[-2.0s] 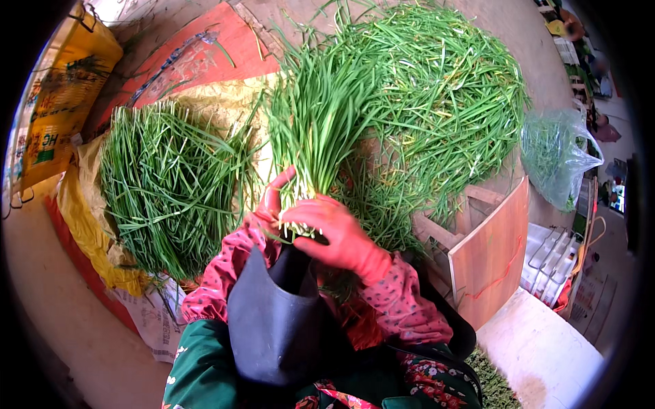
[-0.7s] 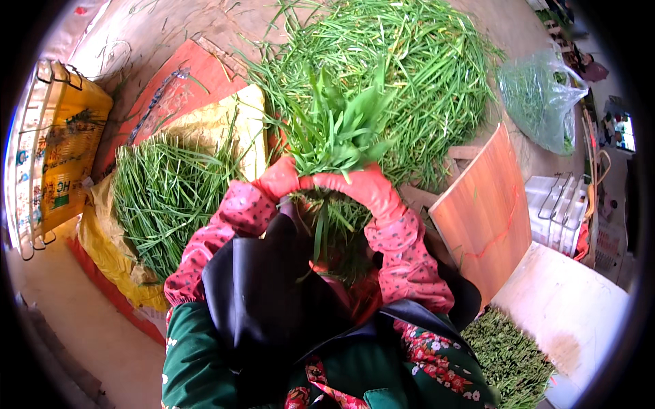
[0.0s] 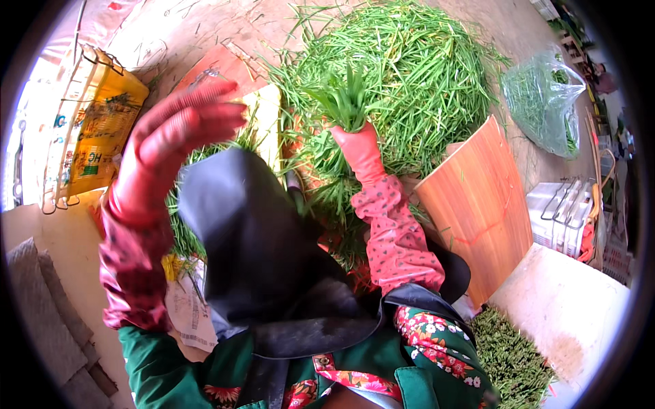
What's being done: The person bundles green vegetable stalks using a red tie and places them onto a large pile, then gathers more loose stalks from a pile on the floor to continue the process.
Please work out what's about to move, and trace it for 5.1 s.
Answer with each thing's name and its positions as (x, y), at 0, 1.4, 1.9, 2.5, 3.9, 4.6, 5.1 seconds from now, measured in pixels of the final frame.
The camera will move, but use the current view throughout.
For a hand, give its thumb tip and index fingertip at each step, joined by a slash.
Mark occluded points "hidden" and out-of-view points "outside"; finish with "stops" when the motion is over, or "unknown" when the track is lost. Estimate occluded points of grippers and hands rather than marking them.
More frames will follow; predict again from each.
bunch of green vegetable stalks: (341, 143) (281, 284) (276, 314) (276, 291) (227, 236) stops
left hand: (201, 112)/(235, 93) (243, 344)/(247, 321) (229, 343)/(229, 327) (228, 350)/(235, 330) (199, 302)/(203, 301) (196, 301)/(200, 297) (200, 301)/(200, 303)
right hand: (328, 128)/(331, 118) (336, 209)/(345, 203) (257, 304)/(260, 290) (377, 195)/(379, 202) (386, 211)/(376, 210) (371, 221)/(364, 227) (358, 218)/(348, 220)

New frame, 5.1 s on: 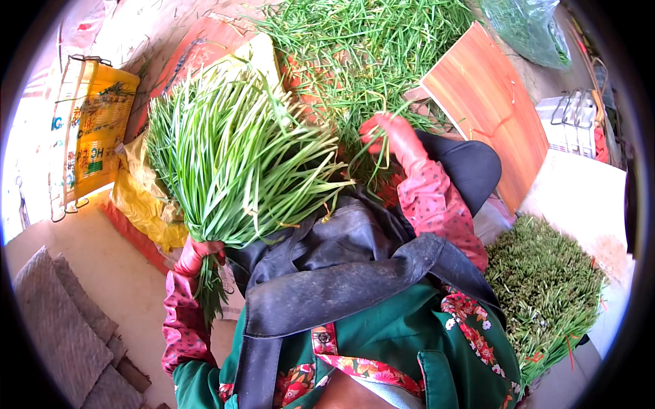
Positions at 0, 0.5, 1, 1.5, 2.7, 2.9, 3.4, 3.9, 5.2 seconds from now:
bunch of green vegetable stalks: (241, 166) (242, 165) (243, 163) (253, 172) (266, 170) (263, 174) (268, 168) (265, 169) (277, 178)
left hand: (221, 244)/(222, 248) (226, 243)/(227, 238) (230, 240)/(230, 235) (229, 242)/(228, 232) (233, 242)/(232, 233) (233, 244)/(233, 232) (239, 241)/(239, 226) (236, 244)/(235, 236) (227, 244)/(228, 228)
right hand: (371, 117)/(362, 125) (398, 136)/(389, 148) (389, 133)/(380, 138) (348, 173)/(343, 171) (343, 111)/(334, 110) (353, 137)/(351, 145) (357, 125)/(357, 122) (350, 142)/(353, 147) (369, 106)/(367, 110)

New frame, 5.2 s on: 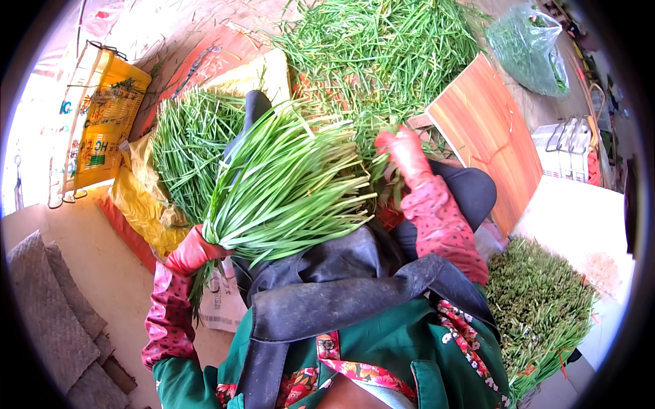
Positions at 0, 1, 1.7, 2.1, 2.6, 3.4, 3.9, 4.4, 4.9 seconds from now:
bunch of green vegetable stalks: (285, 192) (298, 187) (274, 185) (261, 190) (263, 187) (265, 184) (265, 178) (301, 95) (272, 180)
left hand: (230, 252)/(233, 237) (240, 251)/(249, 234) (231, 259)/(232, 239) (226, 249)/(229, 233) (234, 250)/(237, 236) (232, 255)/(233, 238) (230, 244)/(233, 225) (228, 152)/(228, 125) (216, 234)/(218, 199)
right hand: (377, 130)/(374, 133) (335, 105)/(328, 106) (359, 76)/(349, 91) (316, 204)/(321, 192) (305, 160)/(305, 162) (311, 135)/(319, 128) (323, 186)/(323, 177) (341, 134)/(326, 140) (406, 119)/(388, 122)

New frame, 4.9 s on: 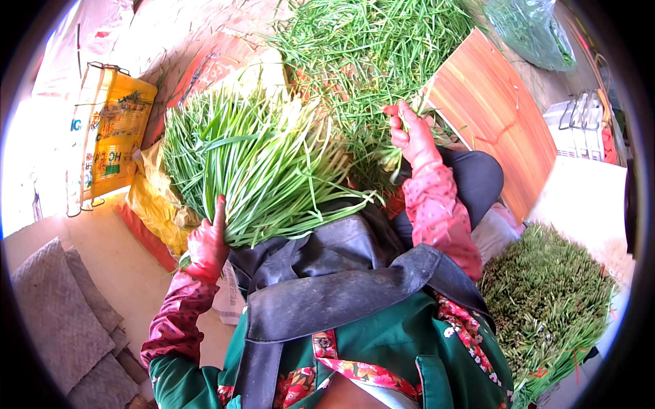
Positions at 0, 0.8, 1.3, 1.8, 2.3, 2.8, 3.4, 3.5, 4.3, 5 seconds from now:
bunch of green vegetable stalks: (271, 174) (274, 183) (276, 185) (286, 181) (289, 177) stops
left hand: (220, 229)/(218, 196) (228, 235)/(241, 200) (227, 236)/(245, 206) (231, 233)/(251, 205) (233, 231)/(253, 204) (234, 225)/(254, 199) stops
right hand: (400, 103)/(382, 107) (307, 152)/(311, 140) (296, 160)/(320, 149) (281, 99)/(296, 87) (284, 104)/(293, 104) (372, 48)/(369, 60) (354, 59)/(360, 61) (326, 69)/(337, 77) (334, 59)/(332, 59) (305, 100)/(314, 99)

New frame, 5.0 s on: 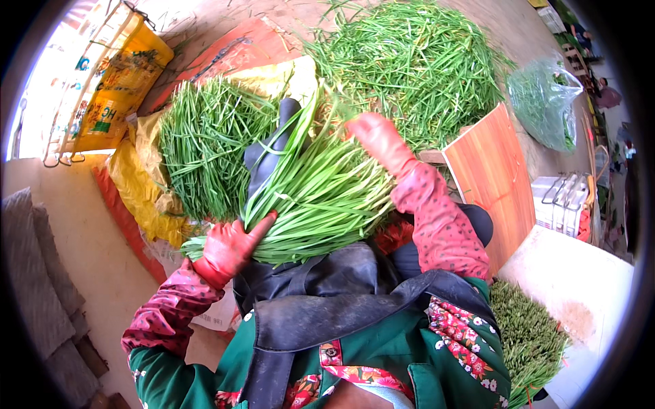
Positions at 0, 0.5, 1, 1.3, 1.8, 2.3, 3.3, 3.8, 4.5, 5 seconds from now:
bunch of green vegetable stalks: (312, 196) (316, 194) (296, 189) (298, 188) (293, 184) (294, 185) (287, 177) (287, 183) stops
left hand: (243, 235)/(274, 213) (241, 237)/(268, 215) (206, 226)/(224, 182) (224, 235)/(234, 188) (228, 235)/(233, 188) (227, 236)/(235, 186) (226, 237)/(227, 190) (225, 238)/(229, 191) (231, 237)/(232, 189) (224, 239)/(229, 193)
right hand: (347, 129)/(351, 129) (369, 66)/(371, 72) (371, 161)/(348, 159) (398, 159)/(383, 163) (345, 157)/(359, 141) (338, 131)/(332, 127) (402, 161)/(386, 152) (425, 150)/(412, 151) (362, 166)/(356, 167) (411, 151)/(405, 153)

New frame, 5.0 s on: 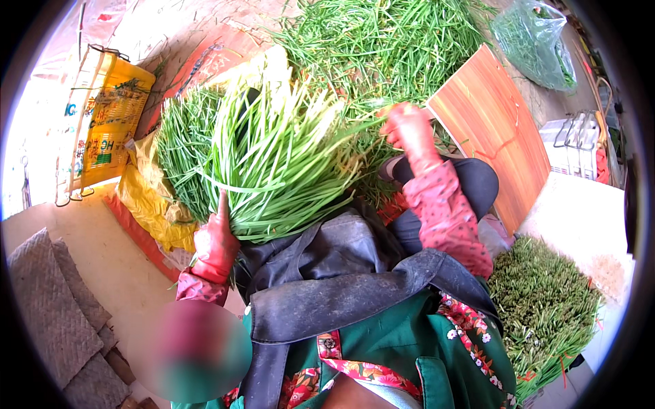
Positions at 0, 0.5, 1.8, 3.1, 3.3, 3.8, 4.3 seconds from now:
bunch of green vegetable stalks: (276, 172) (265, 177) (254, 182) (261, 188) (260, 190) (257, 181) (266, 180)
left hand: (223, 233)/(218, 189) (223, 243)/(213, 206) (236, 251)/(208, 220) (232, 247)/(219, 222) (235, 245)/(220, 220) (237, 241)/(218, 220) (238, 238)/(218, 217)
right hand: (389, 110)/(385, 114) (336, 124)/(334, 126) (328, 183)/(333, 186) (401, 119)/(396, 119) (327, 174)/(327, 173) (343, 173)/(343, 166) (370, 155)/(374, 158)

